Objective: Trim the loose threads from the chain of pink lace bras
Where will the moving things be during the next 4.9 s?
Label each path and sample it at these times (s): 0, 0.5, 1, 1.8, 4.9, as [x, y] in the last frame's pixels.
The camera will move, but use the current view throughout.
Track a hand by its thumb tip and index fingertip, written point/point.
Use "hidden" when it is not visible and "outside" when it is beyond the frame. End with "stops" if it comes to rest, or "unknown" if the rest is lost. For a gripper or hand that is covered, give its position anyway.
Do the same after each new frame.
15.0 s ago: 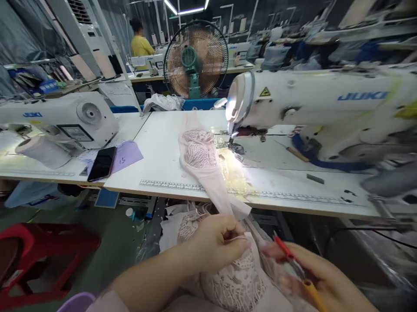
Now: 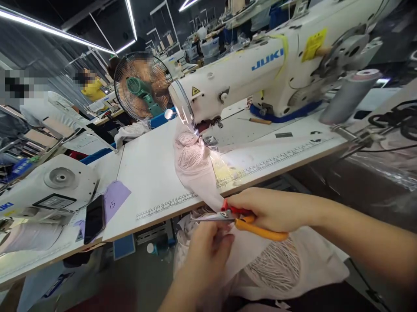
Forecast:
red and yellow scissors: [236, 218] [230, 208] [224, 208] [222, 218] hidden
pink lace bra: [270, 260] [275, 257] [275, 253] [274, 254] [256, 242]
left hand: [228, 239]/[233, 234] [230, 230]/[222, 238] [229, 225]/[221, 232] [233, 224]/[234, 222] [238, 257]/[230, 247]
right hand: [241, 227]/[246, 225] [240, 217]/[245, 209] [237, 215]/[241, 207] [231, 225]/[238, 218] unknown

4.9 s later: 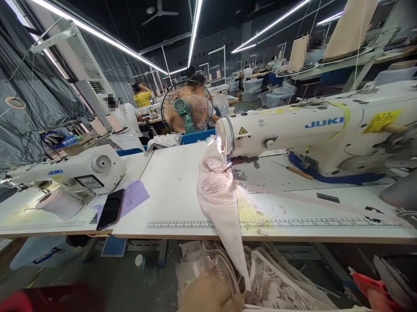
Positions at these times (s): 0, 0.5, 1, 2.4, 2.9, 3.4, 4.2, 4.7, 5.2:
red and yellow scissors: hidden hidden hidden hidden hidden [331, 286] [293, 256] [279, 257] [278, 310]
pink lace bra: [274, 309] outside outside outside outside outside outside outside [231, 310]
left hand: outside/[238, 297] outside outside [212, 285]/[211, 294] [220, 275]/[213, 259] [245, 272]/[238, 250] [261, 288]/[253, 265] [247, 272]/[239, 277] [208, 248]/[201, 248]

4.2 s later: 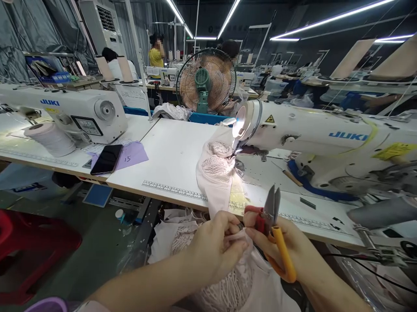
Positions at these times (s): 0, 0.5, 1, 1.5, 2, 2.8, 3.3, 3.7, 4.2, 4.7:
red and yellow scissors: [272, 231] [259, 230] [241, 264] [259, 238] [276, 195] stops
pink lace bra: [235, 282] [223, 274] [211, 255] [208, 255] [212, 250] [210, 257] [211, 263] [206, 259] [194, 250] [196, 251]
left hand: [243, 245]/[241, 229] [236, 232]/[226, 235] [206, 209]/[197, 208] [199, 210]/[191, 209] [197, 211]/[193, 211] [194, 215]/[190, 217] [196, 217]/[188, 218] [194, 216]/[184, 217] [179, 210]/[169, 210] [173, 208]/[162, 208]
right hand: [245, 227]/[254, 236] [235, 232]/[233, 225] [230, 258]/[234, 262] [250, 233]/[269, 243] [279, 201]/[278, 206] [230, 263]/[236, 281] [233, 265]/[226, 265] [247, 281]/[229, 281] [275, 293]/[257, 276] [284, 294]/[283, 307]

